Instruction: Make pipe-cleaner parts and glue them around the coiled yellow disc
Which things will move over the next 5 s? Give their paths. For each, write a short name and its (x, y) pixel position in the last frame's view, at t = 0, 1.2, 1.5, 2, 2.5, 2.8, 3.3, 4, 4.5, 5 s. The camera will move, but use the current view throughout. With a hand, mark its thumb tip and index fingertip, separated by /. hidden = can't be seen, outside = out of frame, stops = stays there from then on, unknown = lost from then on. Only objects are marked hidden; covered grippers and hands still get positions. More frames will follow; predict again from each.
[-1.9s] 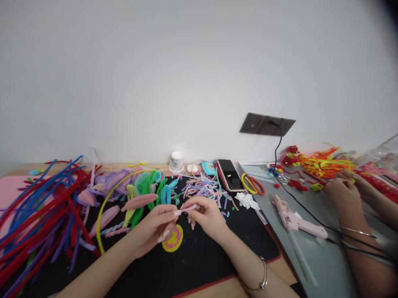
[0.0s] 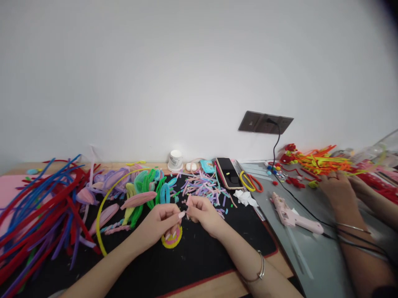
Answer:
right hand: (185, 211)/(190, 215) (185, 205)/(189, 217) (185, 208)/(186, 206) (184, 216)/(189, 213) (184, 210)/(191, 212) (183, 212)/(181, 204) (186, 211)/(189, 219) (184, 212)/(185, 209) (186, 204)/(191, 212) (185, 208)/(185, 212)

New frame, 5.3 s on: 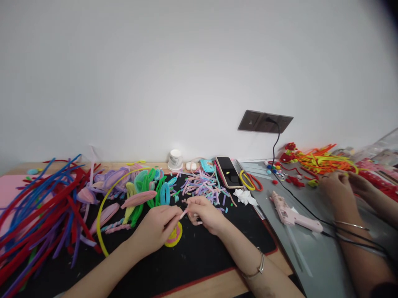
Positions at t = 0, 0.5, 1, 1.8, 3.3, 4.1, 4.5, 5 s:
right hand: (185, 208)/(193, 212) (184, 208)/(184, 216) (184, 209)/(192, 215) (185, 210)/(193, 215) (184, 208)/(185, 219) (184, 208)/(188, 218) stops

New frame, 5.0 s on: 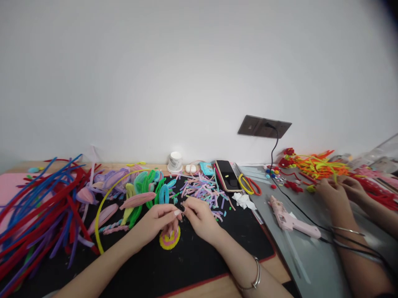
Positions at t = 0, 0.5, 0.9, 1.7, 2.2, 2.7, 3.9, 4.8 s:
left hand: (182, 212)/(179, 223) (177, 217)/(178, 226) (183, 213)/(181, 225) (182, 216)/(180, 228) (179, 217)/(181, 224) (182, 214)/(181, 224) (181, 221)/(177, 236) (176, 215)/(181, 213)

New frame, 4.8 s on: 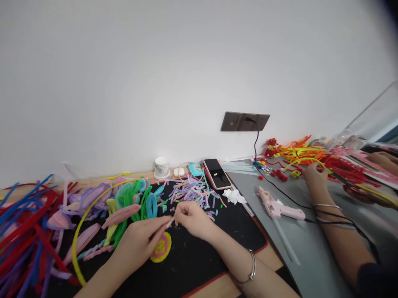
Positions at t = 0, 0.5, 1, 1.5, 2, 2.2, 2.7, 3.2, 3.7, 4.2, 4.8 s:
short twisted pink pipe cleaner: (172, 219) (181, 200) (173, 211) (180, 230) stops
short pink pipe-cleaner pieces: hidden hidden hidden hidden hidden hidden hidden hidden hidden (180, 183) (178, 191)
left hand: (164, 224)/(169, 220) (154, 209)/(157, 203) (159, 217)/(164, 223) (168, 222)/(179, 214) (164, 219)/(172, 216) stops
right hand: (179, 214)/(180, 221) (186, 200)/(184, 200) (181, 203)/(183, 208) (204, 183)/(202, 191) (194, 200)/(191, 200) (195, 188)/(190, 189) (193, 193)/(188, 195) (193, 188)/(197, 193) (179, 193)/(179, 193) (191, 186)/(183, 186) (183, 193)/(183, 197)

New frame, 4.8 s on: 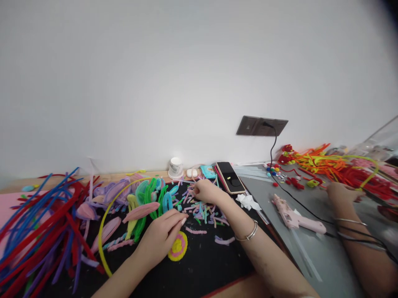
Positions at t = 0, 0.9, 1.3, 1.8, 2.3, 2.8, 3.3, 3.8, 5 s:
short pink pipe-cleaner pieces: (193, 192) (186, 214) (187, 216) (189, 213) (189, 223) (188, 219) (185, 228) (188, 230) (191, 228)
left hand: (182, 220)/(190, 219) (184, 222)/(190, 219) (186, 225)/(186, 236) (187, 224)/(185, 236) (188, 230)/(185, 242) (188, 223)/(185, 237) (189, 230)/(181, 242) (192, 233)/(184, 252) (192, 230)/(188, 242)
right hand: (198, 195)/(198, 199) (187, 218)/(188, 217) (185, 220)/(195, 220) (189, 217)/(190, 215) (191, 219)/(192, 220) (189, 218)/(195, 222) (188, 226)/(183, 223) (189, 227)/(196, 231) (191, 223)/(195, 229)

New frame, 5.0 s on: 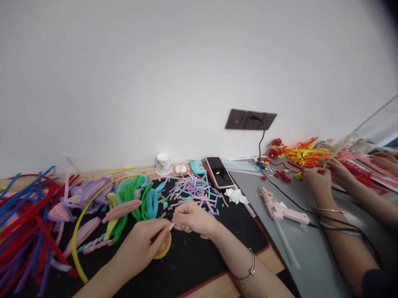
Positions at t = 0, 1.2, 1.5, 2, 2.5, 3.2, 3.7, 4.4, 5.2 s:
short pink pipe-cleaner pieces: (173, 224) (167, 226) (173, 226) (168, 225) (171, 221) (172, 221) (170, 225) (167, 231) (172, 224)
left hand: (173, 227)/(170, 239) (169, 225)/(163, 238) (174, 228)/(166, 243) (169, 223)/(163, 238) (169, 223)/(165, 239) (171, 224)/(165, 242) (170, 224)/(163, 241) (168, 232)/(160, 245) (170, 227)/(166, 246)
right hand: (173, 220)/(178, 225) (169, 223)/(171, 227) (174, 223)/(180, 228) (171, 224)/(170, 219) (172, 217)/(180, 220) (174, 217)/(182, 223) (175, 226)/(172, 220) (169, 229)/(172, 230) (176, 218)/(182, 223)

